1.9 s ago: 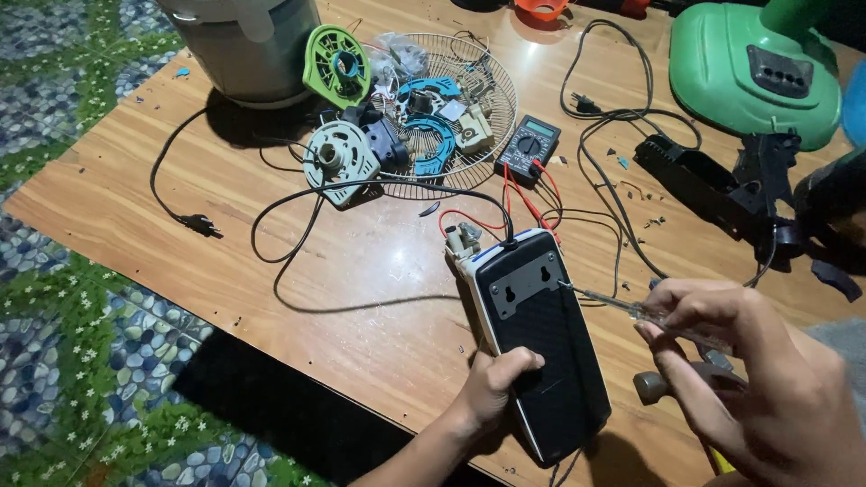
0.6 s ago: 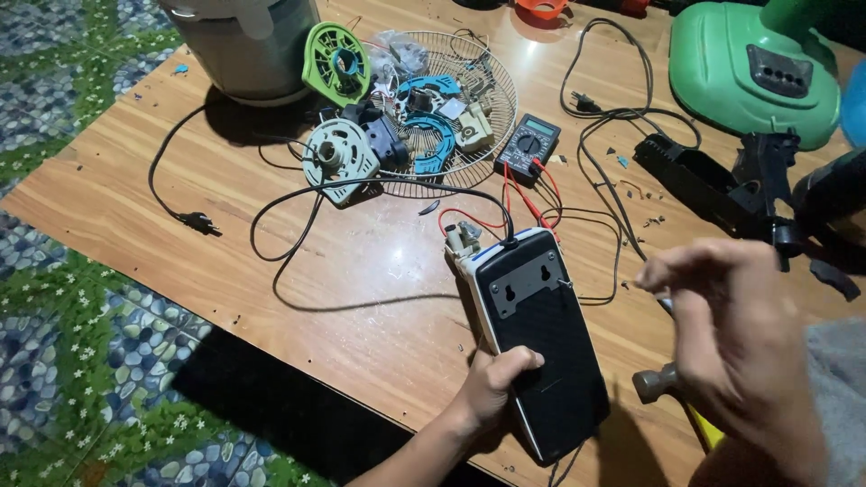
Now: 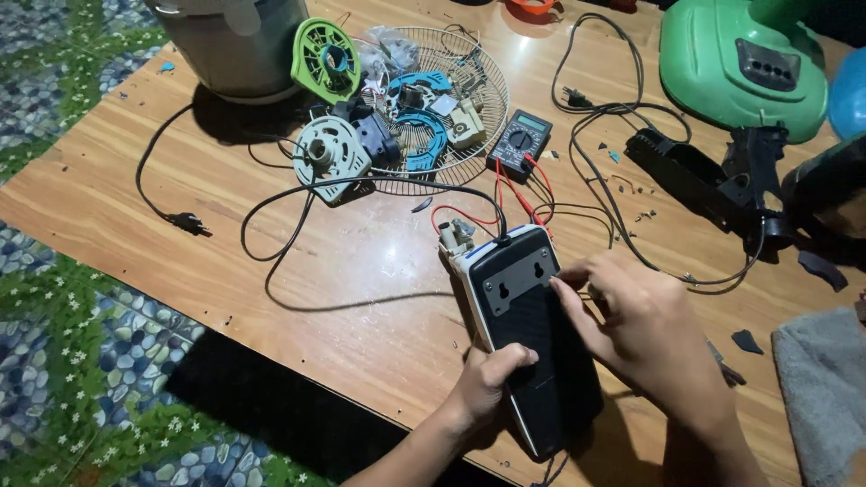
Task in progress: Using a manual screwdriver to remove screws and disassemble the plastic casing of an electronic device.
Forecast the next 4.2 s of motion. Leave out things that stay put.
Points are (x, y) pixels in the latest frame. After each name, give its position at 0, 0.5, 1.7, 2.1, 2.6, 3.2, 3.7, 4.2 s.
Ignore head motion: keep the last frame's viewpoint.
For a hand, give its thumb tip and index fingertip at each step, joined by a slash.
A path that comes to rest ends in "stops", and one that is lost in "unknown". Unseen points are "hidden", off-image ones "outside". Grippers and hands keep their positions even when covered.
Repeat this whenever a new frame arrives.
clear-handled screwdriver: (595, 291) (640, 234) (655, 220) (628, 264) (629, 270) (627, 271) (625, 274) (621, 268)
left hand: (524, 354)/(532, 361) (523, 349)/(530, 360) (520, 352)/(523, 344) (522, 354)/(526, 353) (523, 354)/(526, 355) (526, 354)/(528, 345) (525, 353)/(530, 350) (528, 350)/(535, 353)
right hand: (565, 294)/(569, 283) (621, 242)/(620, 240) (652, 204)/(651, 201) (635, 267)/(649, 254) (631, 269)/(645, 254) (631, 272)/(644, 260) (626, 280)/(640, 263) (639, 255)/(651, 261)

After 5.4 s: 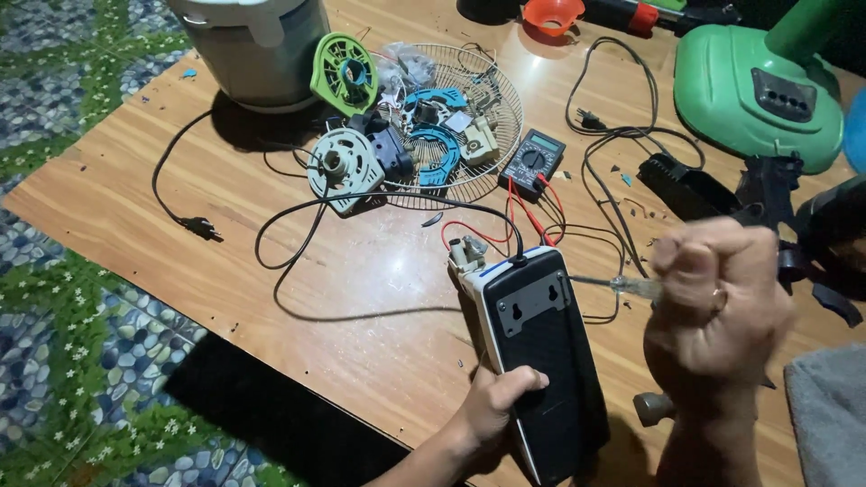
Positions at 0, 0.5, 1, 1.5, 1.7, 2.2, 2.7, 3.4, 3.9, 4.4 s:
left hand: (534, 380)/(541, 362) (533, 378)/(534, 377) (530, 377)/(533, 379) (531, 377)/(531, 378) (531, 377)/(535, 378) (530, 375)/(536, 381) (530, 376)/(531, 376) stops
right hand: (695, 237)/(691, 261) (635, 297)/(686, 277) (633, 319)/(669, 280) (632, 297)/(685, 279) (634, 320)/(661, 303) (635, 324)/(656, 307) (637, 330)/(652, 312) (640, 301)/(668, 281) (639, 310)/(666, 293) (640, 314)/(669, 296)

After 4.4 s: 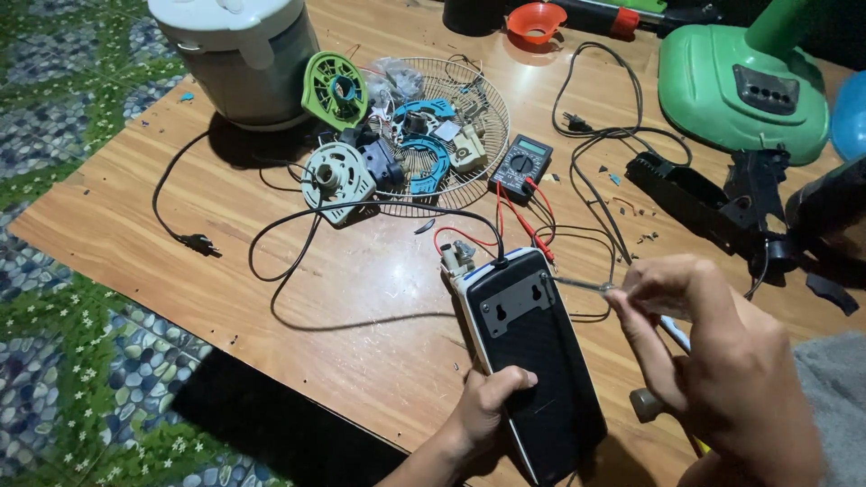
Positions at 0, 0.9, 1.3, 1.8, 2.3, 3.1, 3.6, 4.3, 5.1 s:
right hand: (624, 308)/(650, 289) (617, 298)/(658, 265) (617, 297)/(655, 269) (612, 311)/(642, 269) (616, 309)/(647, 272) (618, 304)/(662, 269) (622, 295)/(663, 270) (626, 332)/(634, 294) (604, 303)/(657, 268)

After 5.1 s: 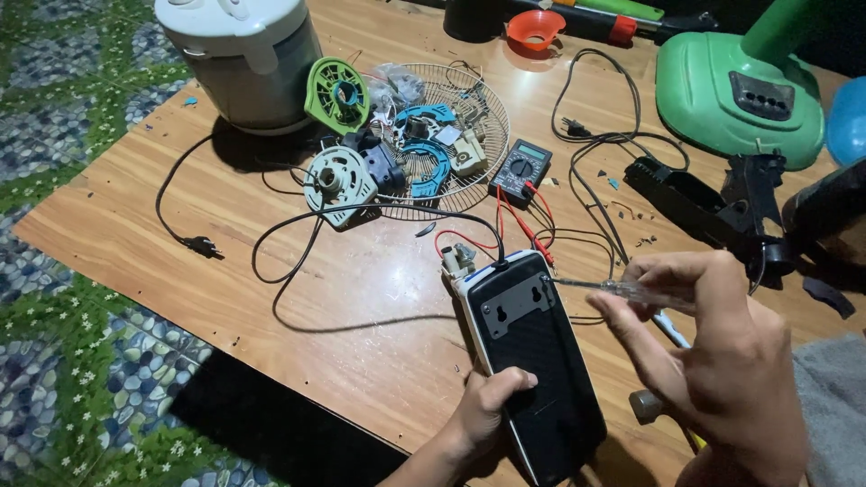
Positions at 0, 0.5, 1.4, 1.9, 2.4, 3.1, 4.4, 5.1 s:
right hand: (606, 304)/(658, 270) (612, 313)/(651, 279) (628, 331)/(641, 305) (628, 321)/(650, 300) (632, 322)/(652, 292) (630, 332)/(646, 312) (618, 320)/(661, 284) (621, 309)/(665, 267)

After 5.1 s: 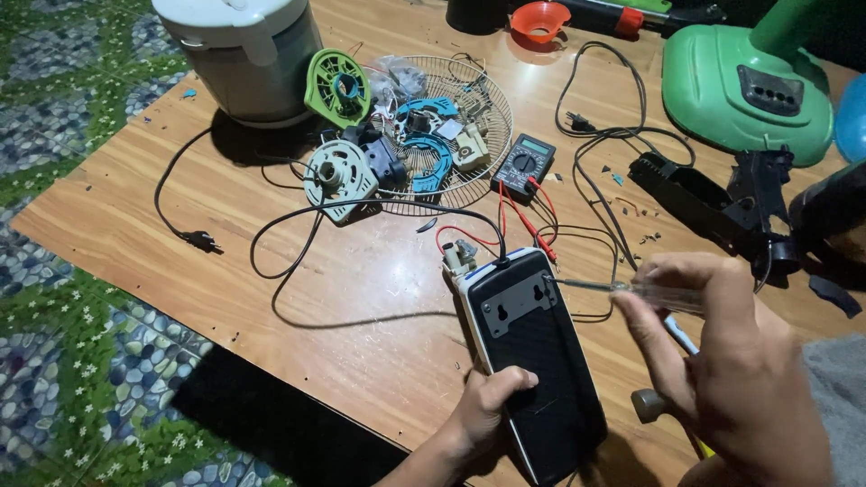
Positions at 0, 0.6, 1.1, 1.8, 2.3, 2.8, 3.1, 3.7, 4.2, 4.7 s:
right hand: (624, 307)/(670, 265) (625, 308)/(673, 265) (621, 322)/(666, 282) (614, 328)/(653, 285) (617, 319)/(656, 281) (621, 322)/(657, 283) (633, 330)/(652, 306) (637, 346)/(645, 311) (633, 321)/(667, 297) (630, 294)/(682, 274)

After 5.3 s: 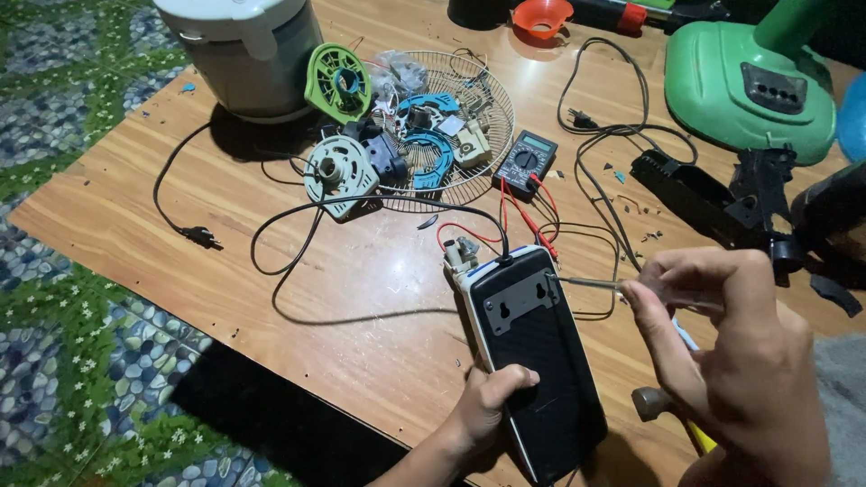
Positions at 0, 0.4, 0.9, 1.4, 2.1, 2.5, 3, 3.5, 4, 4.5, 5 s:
left hand: (524, 376)/(530, 383) (525, 377)/(528, 379) (526, 376)/(524, 378) (524, 376)/(528, 380) (524, 377)/(525, 378) (524, 378)/(526, 377) (527, 374)/(530, 352) (534, 371)/(520, 344) (525, 368)/(512, 336) stops
right hand: (632, 299)/(684, 275) (631, 299)/(677, 272) (639, 305)/(668, 282) (636, 311)/(667, 286) (637, 320)/(673, 299) (640, 321)/(670, 299) (642, 327)/(661, 297) (629, 305)/(654, 283) (619, 301)/(653, 277) (628, 318)/(640, 293) (632, 322)/(647, 276)

